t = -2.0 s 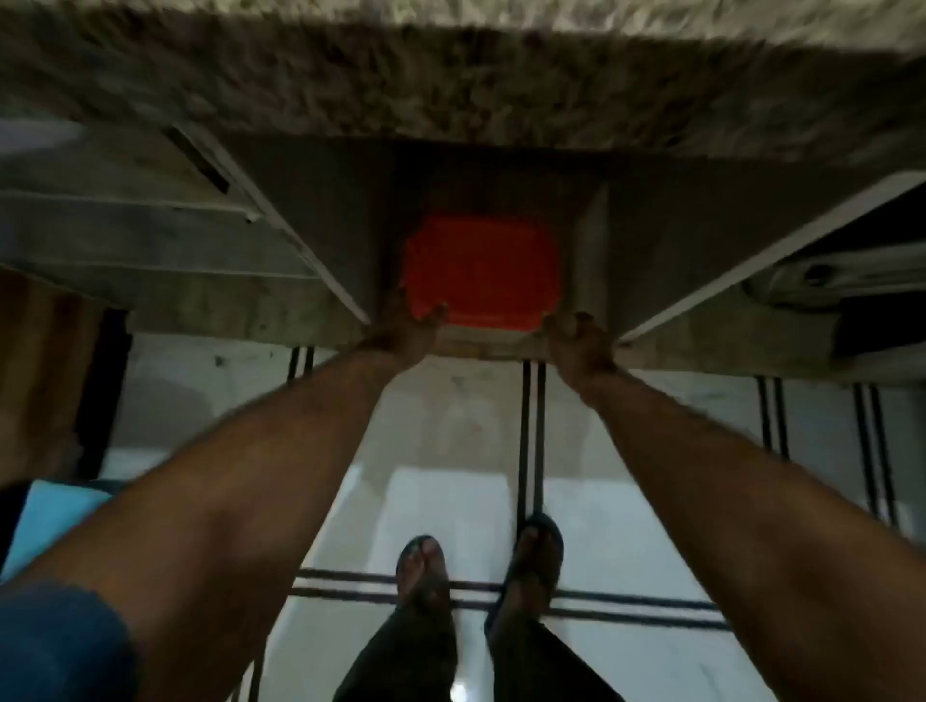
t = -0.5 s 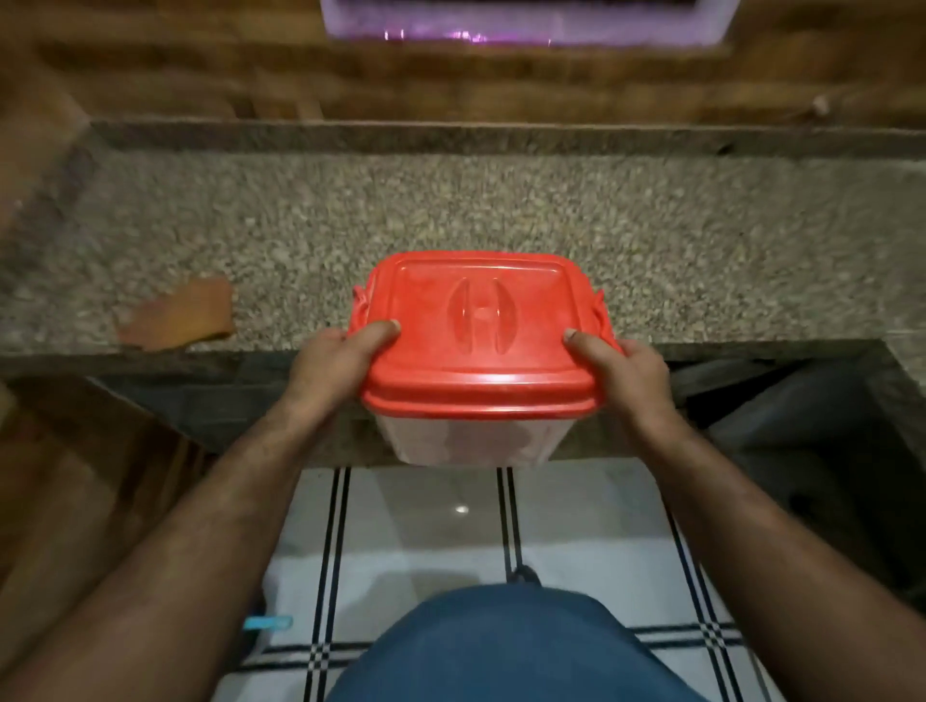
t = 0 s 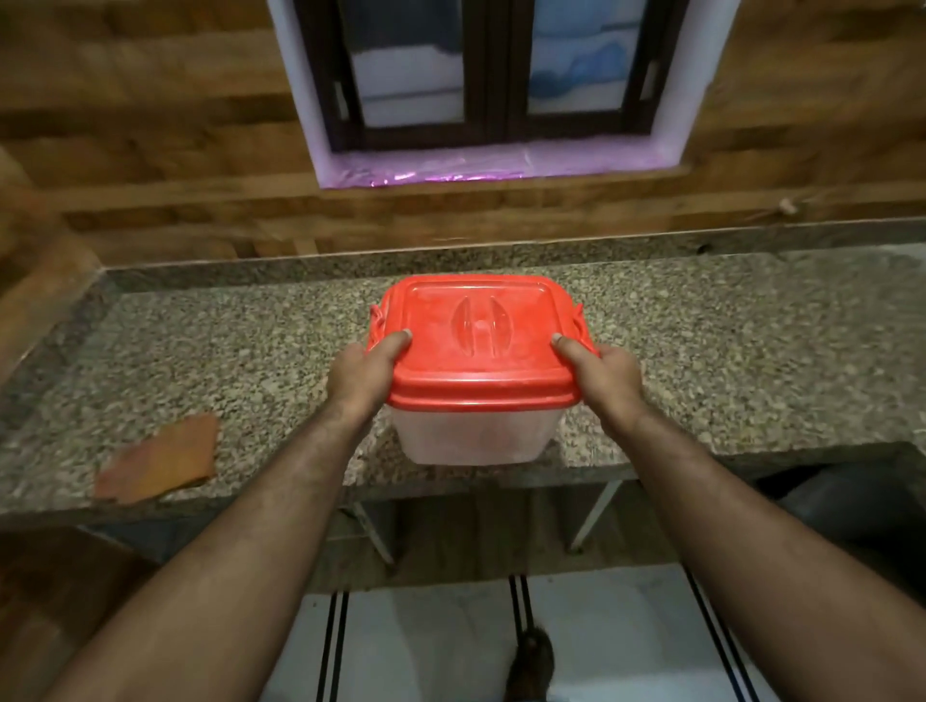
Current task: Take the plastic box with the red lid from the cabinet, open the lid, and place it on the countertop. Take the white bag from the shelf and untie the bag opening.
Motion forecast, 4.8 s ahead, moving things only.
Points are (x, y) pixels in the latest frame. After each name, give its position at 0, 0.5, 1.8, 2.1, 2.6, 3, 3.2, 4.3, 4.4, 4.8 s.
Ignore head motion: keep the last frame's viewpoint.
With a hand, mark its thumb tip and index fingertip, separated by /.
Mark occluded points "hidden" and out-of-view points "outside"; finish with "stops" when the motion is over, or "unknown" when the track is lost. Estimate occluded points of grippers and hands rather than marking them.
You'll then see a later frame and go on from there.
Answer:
clear plastic box: (477, 402) (493, 357) (496, 334) stops
red plastic lid: (482, 336) (488, 302) (485, 297) (495, 301) (498, 284) (550, 184) (606, 172) (615, 340) stops
left hand: (405, 329)/(397, 354) (411, 285)/(413, 329) (434, 284)/(415, 282) (452, 297)/(407, 279) (458, 289)/(409, 255) (532, 328)/(508, 313) (539, 343)/(501, 357) (532, 328)/(506, 349) (507, 301)/(488, 316) (300, 147)/(282, 144)
right hand: (557, 334)/(565, 358) (564, 273)/(571, 319) (520, 293)/(562, 287) (514, 296)/(581, 282) (522, 275)/(582, 265) (599, 189)/(640, 177) (620, 193)/(669, 174) (591, 293)/(589, 292) (566, 242)/(566, 244) (345, 118)/(357, 110)

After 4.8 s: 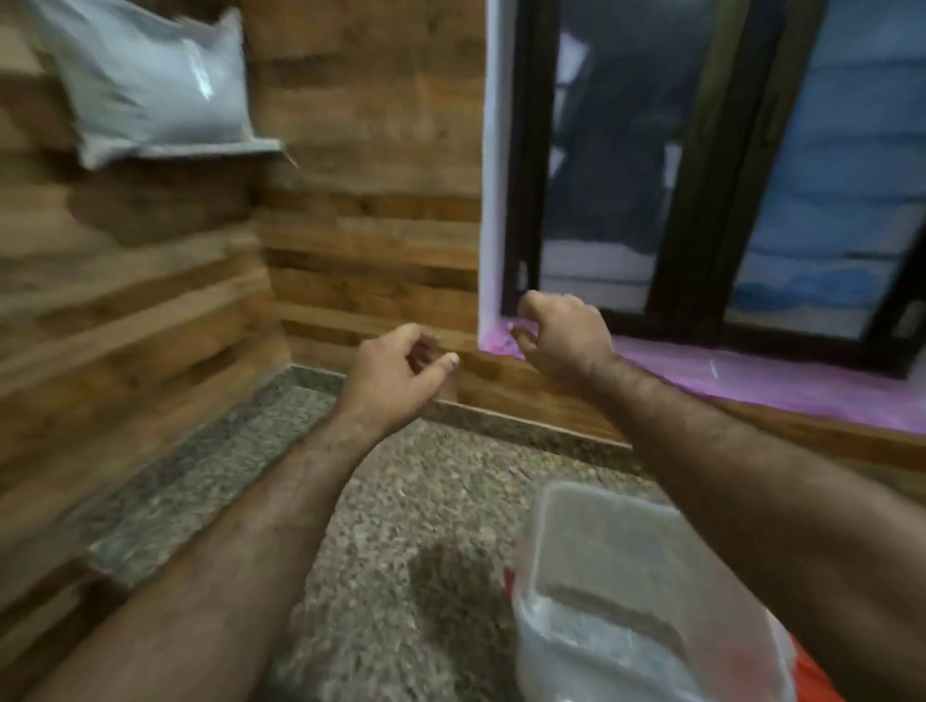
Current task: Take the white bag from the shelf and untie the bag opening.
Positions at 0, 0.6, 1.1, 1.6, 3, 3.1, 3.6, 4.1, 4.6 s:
white plastic zip bag: (152, 80) (152, 80) (152, 97) (158, 67) (417, 548) (417, 551) (412, 542) (416, 546) (425, 540)
left hand: (453, 356)/(438, 347) (107, 68)/(65, 41) outside/(65, 33) outside (380, 590)/(366, 614) (390, 609)/(374, 595) (361, 617)/(349, 616) (385, 608)/(376, 625) (397, 646)/(367, 654)
right hand: (510, 327)/(525, 319) (230, 95)/(225, 81) (196, 29)/(191, 30) outside (437, 481)/(427, 470) (438, 487)/(421, 471) (376, 624)/(385, 608) (401, 565)/(412, 563) (469, 445)/(470, 444)

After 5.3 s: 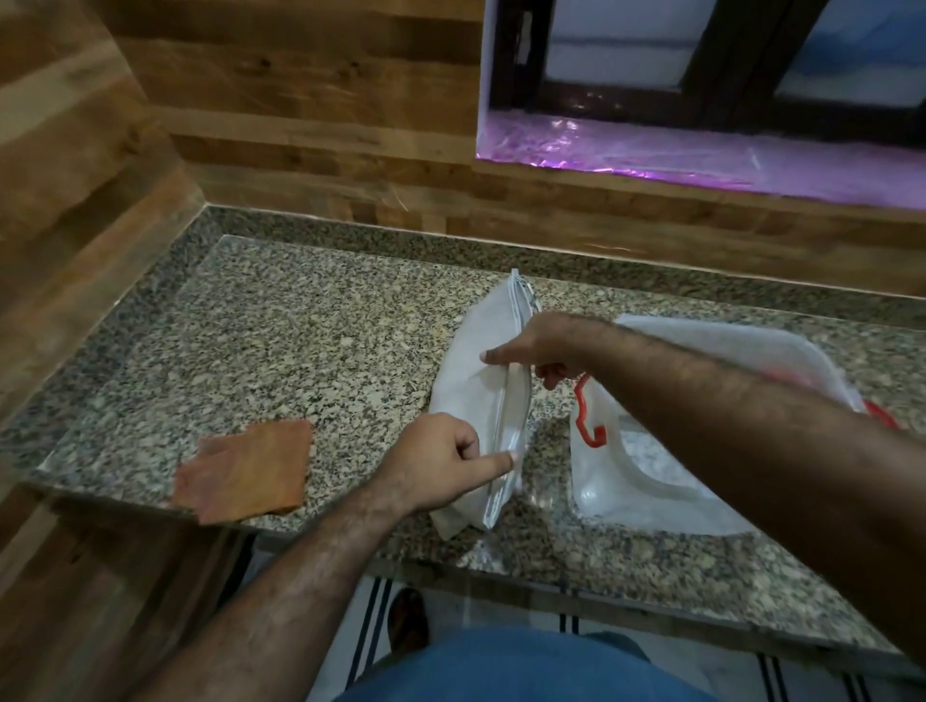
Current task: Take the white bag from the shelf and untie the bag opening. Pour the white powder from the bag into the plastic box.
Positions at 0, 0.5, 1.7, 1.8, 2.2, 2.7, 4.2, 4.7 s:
white plastic zip bag: (482, 398) (480, 390) (485, 377) (485, 348) (546, 238) (649, 272) (713, 285) (732, 293)
left hand: (514, 457)/(459, 471) (501, 458)/(467, 465) (494, 417)/(446, 456) (472, 376)/(442, 429) (414, 203)/(429, 251) (455, 189)/(443, 222) outside/(683, 49) outside/(769, 32)
right hand: (484, 357)/(531, 363) (484, 353)/(510, 360) (465, 298)/(488, 323) (478, 259)/(504, 295) (534, 42)/(578, 111) (702, 23)/(795, 92) (824, 285)/(832, 264) (847, 294)/(850, 286)

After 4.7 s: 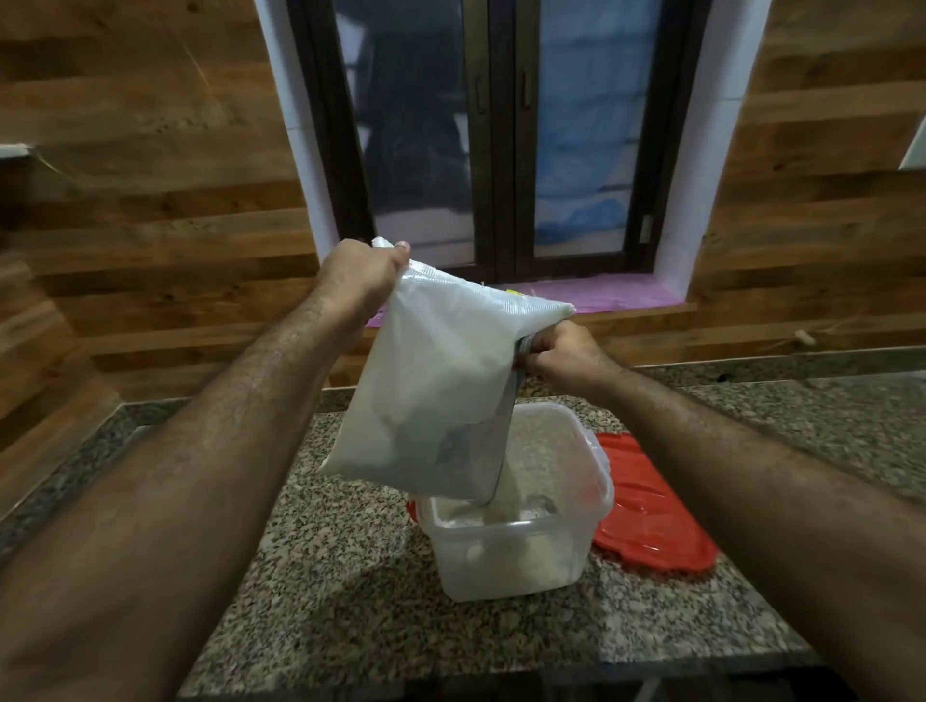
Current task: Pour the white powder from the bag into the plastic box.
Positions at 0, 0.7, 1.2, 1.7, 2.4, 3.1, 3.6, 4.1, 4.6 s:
white plastic zip bag: (434, 379) (431, 381) (453, 393) (456, 399) (462, 403) (462, 401) (482, 400) (492, 411) (488, 415)
left hand: (405, 237)/(389, 256) (428, 237)/(407, 253) (458, 260)/(434, 262) (460, 267)/(440, 270) (505, 274)/(468, 302) (358, 429)/(365, 465) (360, 389)/(357, 407) (384, 337)/(377, 357) (395, 343)/(389, 357)
right hand: (513, 367)/(517, 362) (516, 377)/(516, 375) (524, 400)/(525, 394) (596, 385)/(603, 381) (496, 339)/(496, 324) (501, 343)/(504, 327) (541, 351)/(543, 338) (558, 389)/(566, 362) (520, 395)/(528, 334)

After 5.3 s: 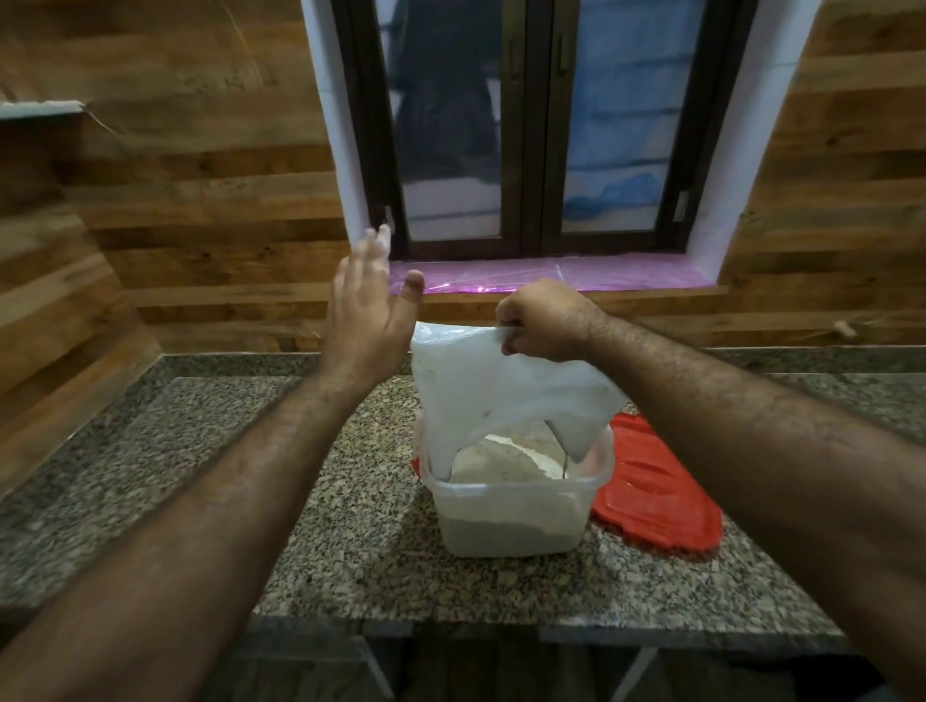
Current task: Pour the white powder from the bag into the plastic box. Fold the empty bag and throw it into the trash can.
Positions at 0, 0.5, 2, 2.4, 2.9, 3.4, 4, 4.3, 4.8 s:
white plastic zip bag: (506, 388) (516, 390) (530, 389) (491, 335) (438, 318) (349, 329) (297, 450) (322, 493) (320, 502)
left hand: (417, 269)/(382, 232) (488, 365)/(444, 293) (485, 333)/(461, 349) (437, 299)/(419, 317) (352, 311)/(353, 340) (275, 366)/(284, 373) (247, 455)/(253, 466) (278, 492)/(275, 509) (306, 520)/(319, 498)
right hand: (503, 349)/(506, 339) (500, 346)/(507, 337) (505, 331)/(508, 328) (529, 313)/(531, 253) (501, 307)/(598, 272) (388, 337)/(425, 342) (337, 456)/(356, 436) (355, 501)/(378, 489) (366, 514)/(372, 492)

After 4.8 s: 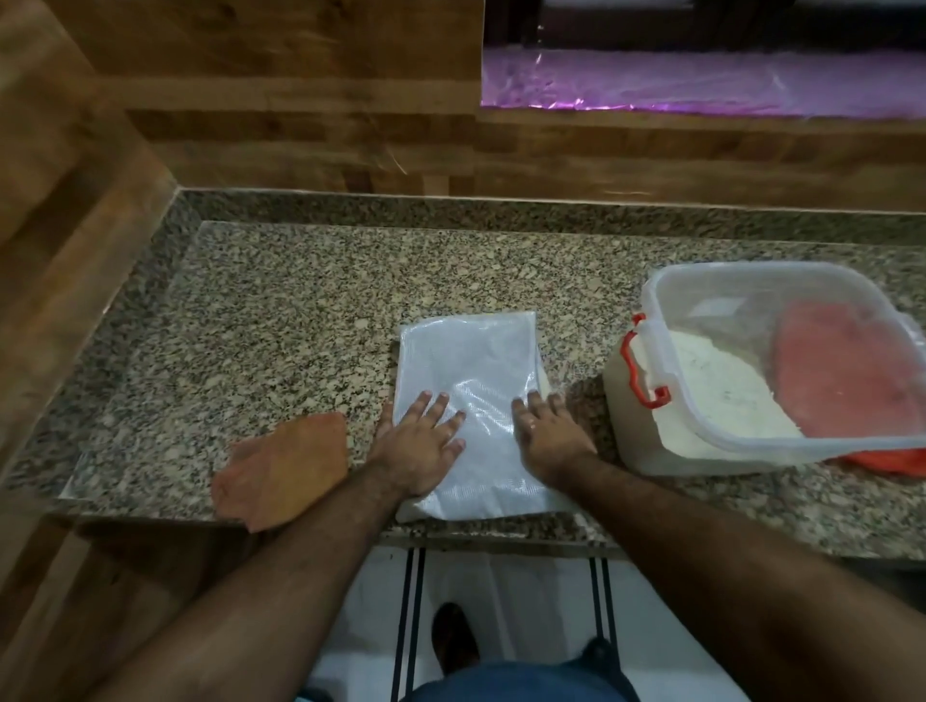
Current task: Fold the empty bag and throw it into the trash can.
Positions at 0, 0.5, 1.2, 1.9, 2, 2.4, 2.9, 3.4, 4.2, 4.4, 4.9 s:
red plastic lid: (861, 388) (861, 388) (861, 388) (904, 357) outside outside (773, 294) (760, 342) (794, 349) stops
white plastic zip bag: (472, 412) (493, 418) stops
left hand: (463, 436)/(463, 403) (496, 359)/(496, 350) outside/(863, 398) outside/(818, 415) outside/(819, 409) outside/(840, 233) (724, 268)/(696, 281) (714, 304)/(650, 320) (732, 329)/(698, 357) (721, 322)/(677, 343) (747, 336)/(652, 306)
right hand: (526, 425)/(520, 394) (564, 354)/(557, 346) outside (918, 396)/(903, 389) outside outside outside/(885, 279) (904, 314)/(888, 332) (908, 340)/(866, 362) (914, 329)/(914, 345) (876, 345)/outside

